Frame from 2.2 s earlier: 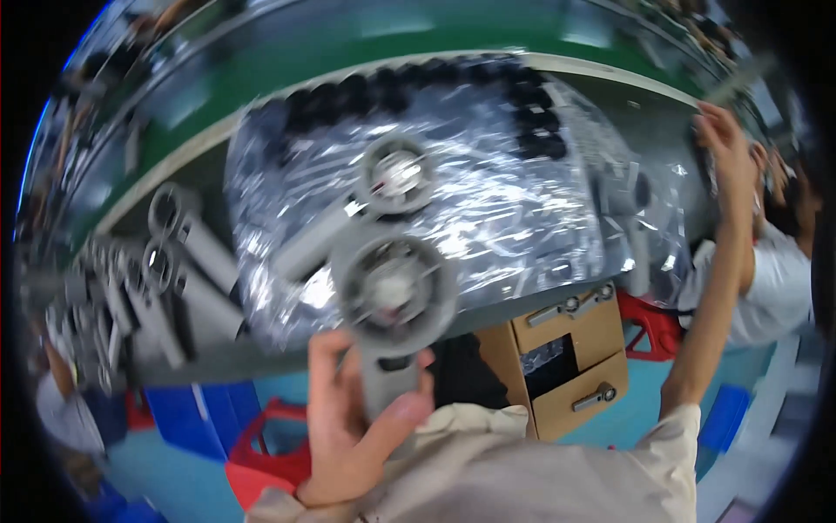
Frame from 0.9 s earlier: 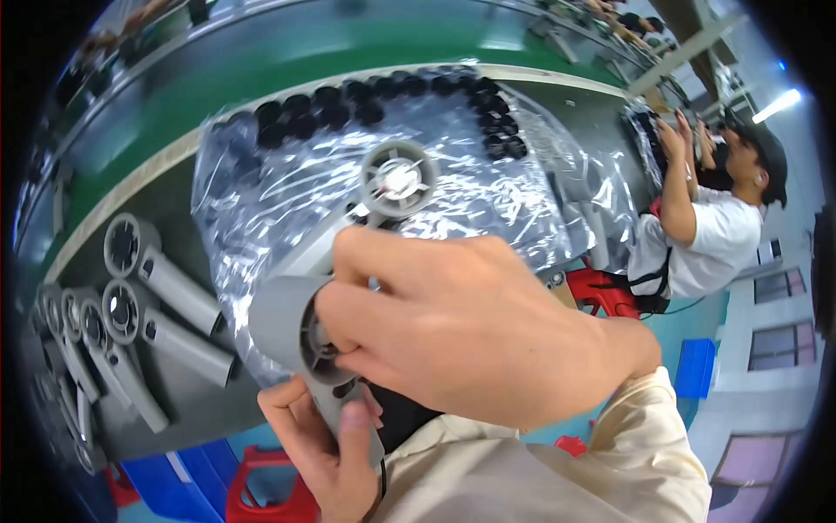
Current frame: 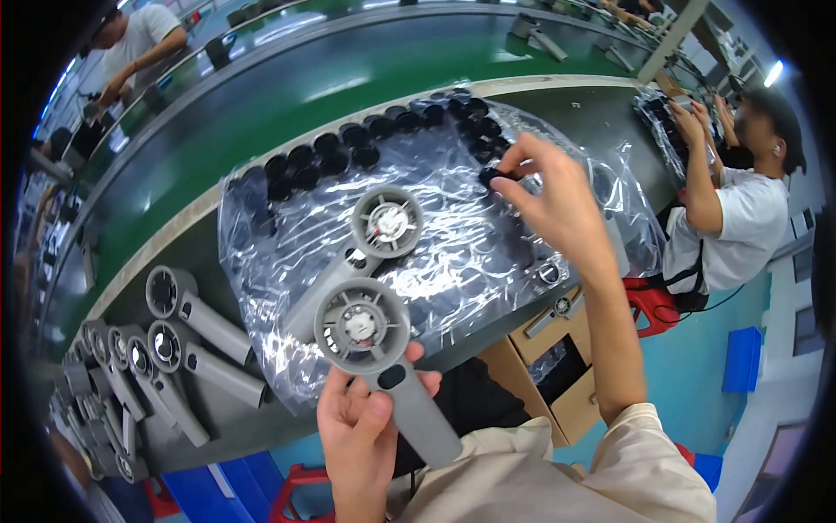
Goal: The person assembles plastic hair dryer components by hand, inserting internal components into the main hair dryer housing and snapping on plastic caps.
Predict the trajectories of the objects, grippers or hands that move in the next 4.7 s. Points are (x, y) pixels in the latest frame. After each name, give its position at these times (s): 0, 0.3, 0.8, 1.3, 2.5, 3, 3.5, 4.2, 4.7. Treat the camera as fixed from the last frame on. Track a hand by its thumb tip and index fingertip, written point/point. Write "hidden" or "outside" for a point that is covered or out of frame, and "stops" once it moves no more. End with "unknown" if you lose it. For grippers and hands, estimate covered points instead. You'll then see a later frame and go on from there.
gray hair dryer housing: (381, 366) (408, 398) (359, 425) (354, 430) (359, 406) (434, 372) (469, 358) (426, 389) (445, 378)
round black plastic cap: (494, 178) (489, 266) (454, 389) (447, 395) (402, 393) (422, 389) (465, 387) (458, 406) (452, 421)
left hand: (383, 394)/(360, 334) (417, 450)/(342, 316) (384, 474)/(278, 354) (386, 478)/(273, 364) (387, 449)/(282, 347) (434, 407)/(289, 336) (465, 412)/(371, 360) (413, 463)/(326, 369) (467, 453)/(387, 341)
right hand: (508, 182)/(518, 167) (480, 320)/(495, 237) (450, 460)/(429, 379) (440, 455)/(400, 392) (398, 422)/(355, 378) (459, 398)/(439, 296) (481, 421)/(480, 302) (441, 478)/(444, 347) (484, 441)/(465, 306)

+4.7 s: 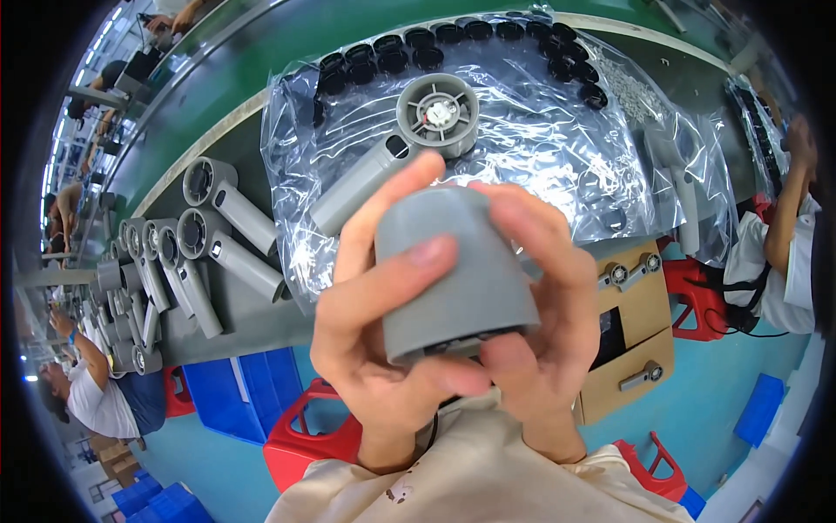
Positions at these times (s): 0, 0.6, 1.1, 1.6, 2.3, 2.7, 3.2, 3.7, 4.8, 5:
gray hair dryer housing: (453, 281) (448, 269) (489, 309) (408, 286) (447, 299) (436, 314) (426, 290) (521, 374) (695, 284) (674, 293)
round black plastic cap: (457, 348) (452, 305) (568, 371) (494, 307) (419, 375) hidden hidden hidden hidden hidden
left hand: (454, 390)/(388, 214) (439, 323)/(416, 225) (544, 451)/(444, 257) (445, 294)/(390, 200) (431, 391)/(290, 237) (373, 437)/(278, 248) (397, 376)/(339, 271) (516, 433)/(541, 380) (625, 324)/(633, 261) (630, 325)/(638, 264)
right hand: (484, 382)/(502, 203) (450, 329)/(468, 212) (609, 378)/(678, 239) (490, 355)/(534, 226) (444, 421)/(541, 204) (444, 403)/(489, 264) (428, 361)/(455, 248) (504, 427)/(498, 400) (679, 311)/(687, 305) (678, 321)/(689, 316)

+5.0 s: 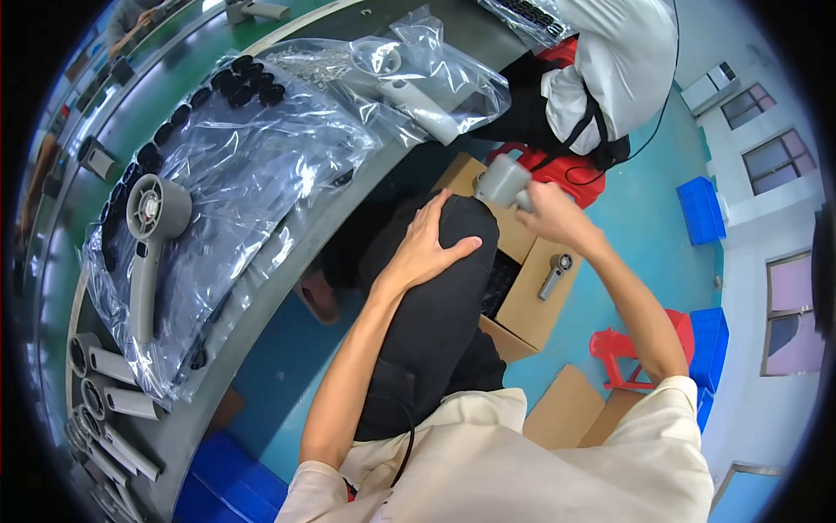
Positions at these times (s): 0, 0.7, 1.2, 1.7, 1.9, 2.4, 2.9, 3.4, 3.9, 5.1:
gray hair dryer housing: (509, 186) (111, 183) (149, 119) (80, 194) (42, 266) stops
gray hair dryer housing: (255, 9) (255, 9) (219, 37) (69, 106) (58, 272) (218, 432) (209, 414) (217, 392) (202, 311) (196, 321)
round black plastic cap: hidden hidden (133, 90) (102, 72) hidden hidden hidden hidden hidden hidden
small gray plastic clip: hidden hidden hidden hidden hidden hidden hidden hidden (280, 19) (205, 268)
right hand: (526, 204)/(536, 192) (275, 68)/(296, 75) (227, 55)/(240, 41) (81, 114)/(129, 122) (292, 43)/(297, 41) (314, 66)/(315, 62) (315, 61)/(316, 58) (320, 52)/(317, 48) (281, 8)/(275, 8) (243, 252)/(185, 257)

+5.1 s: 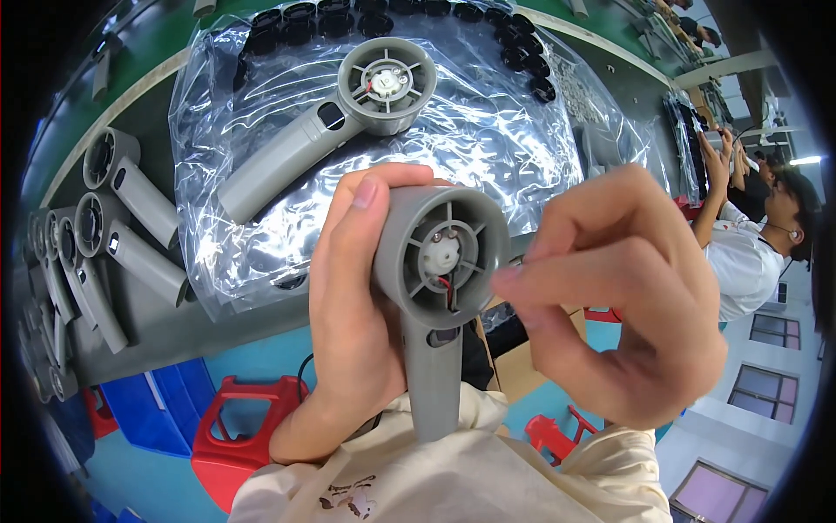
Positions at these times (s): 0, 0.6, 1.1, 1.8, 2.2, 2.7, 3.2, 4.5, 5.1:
gray hair dryer housing: (438, 307) (441, 309) (442, 308) (444, 315) (434, 308) (380, 303) (348, 285) (408, 335) (409, 325)
round black plastic cap: (542, 90) (542, 90) (542, 90) (542, 90) (542, 90) (534, 97) hidden (521, 239) (510, 289)
small gray plastic clip: (504, 272) (470, 303) (467, 308) hidden hidden hidden hidden hidden hidden
left hand: (339, 184)/(419, 174) (354, 188)/(431, 180) (369, 190)/(437, 188) (400, 209)/(443, 210) (376, 196)/(428, 197) (312, 190)/(375, 175) (294, 182)/(350, 166) (296, 211)/(392, 182) (290, 221)/(383, 181)
right hand: (546, 290)/(528, 268) (510, 301)/(501, 277) (483, 305)/(497, 283) (482, 316)/(540, 268) (545, 85)/(561, 88) (530, 97)/(547, 95) outside (555, 265)/(539, 193) (513, 333)/(530, 242)

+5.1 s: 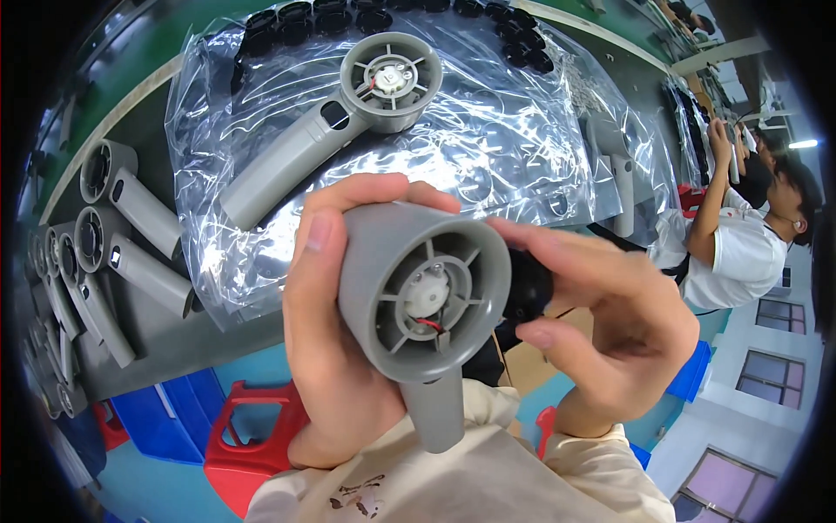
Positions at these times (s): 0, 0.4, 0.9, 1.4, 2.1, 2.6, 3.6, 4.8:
gray hair dryer housing: (425, 327) (399, 321) (404, 313) (406, 302) (397, 304) (391, 305) (471, 271) (465, 230)
round black plastic cap: (525, 285) (524, 323) (499, 320) (482, 301) (453, 298) (435, 300) (470, 299) (469, 257)
left hand: (296, 225)/(391, 179) (263, 268)/(360, 176) (259, 261)/(357, 176) (260, 257)/(352, 173) unknown
right hand: (528, 329)/(544, 237) (498, 396)/(560, 281) (479, 409)/(539, 281) (466, 388)/(511, 258) (448, 342)/(452, 239) (445, 344)/(431, 258) (473, 322)/(491, 186) (459, 310)/(478, 179)

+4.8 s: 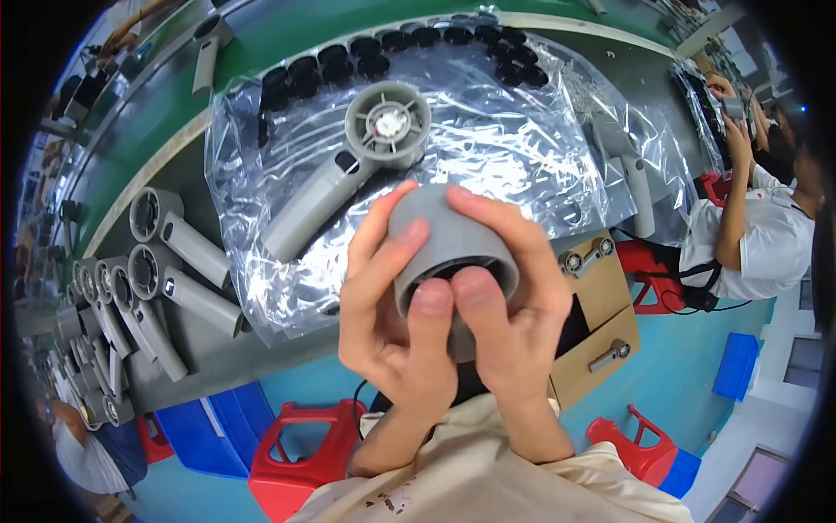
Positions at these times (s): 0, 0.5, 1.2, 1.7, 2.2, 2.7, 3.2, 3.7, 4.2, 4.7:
gray hair dryer housing: (453, 255) (551, 295) (459, 262) (537, 328) (491, 339) (459, 324) (505, 355) (481, 327) (419, 335) (400, 396)
round black plastic cap: (457, 277) (478, 280) (506, 284) (490, 313) (470, 345) (448, 380) (512, 316) (463, 376) hidden hidden
left hand: (427, 330)/(403, 240) (478, 506)/(491, 384) (476, 290)/(412, 187) (503, 468)/(462, 293) (482, 442)/(426, 277) (331, 438)/(368, 233) (359, 368)/(415, 242) (459, 424)/(384, 252) (451, 405)/(401, 342) (431, 423)/(392, 384)
right hand: (451, 322)/(469, 208) (572, 459)/(624, 228) (504, 324)/(534, 210) (499, 442)/(596, 224) (472, 388)/(509, 228) (439, 403)/(533, 231) (549, 309)/(479, 273) (465, 389)/(462, 253) (446, 375)/(424, 242) (425, 432)/(385, 271)

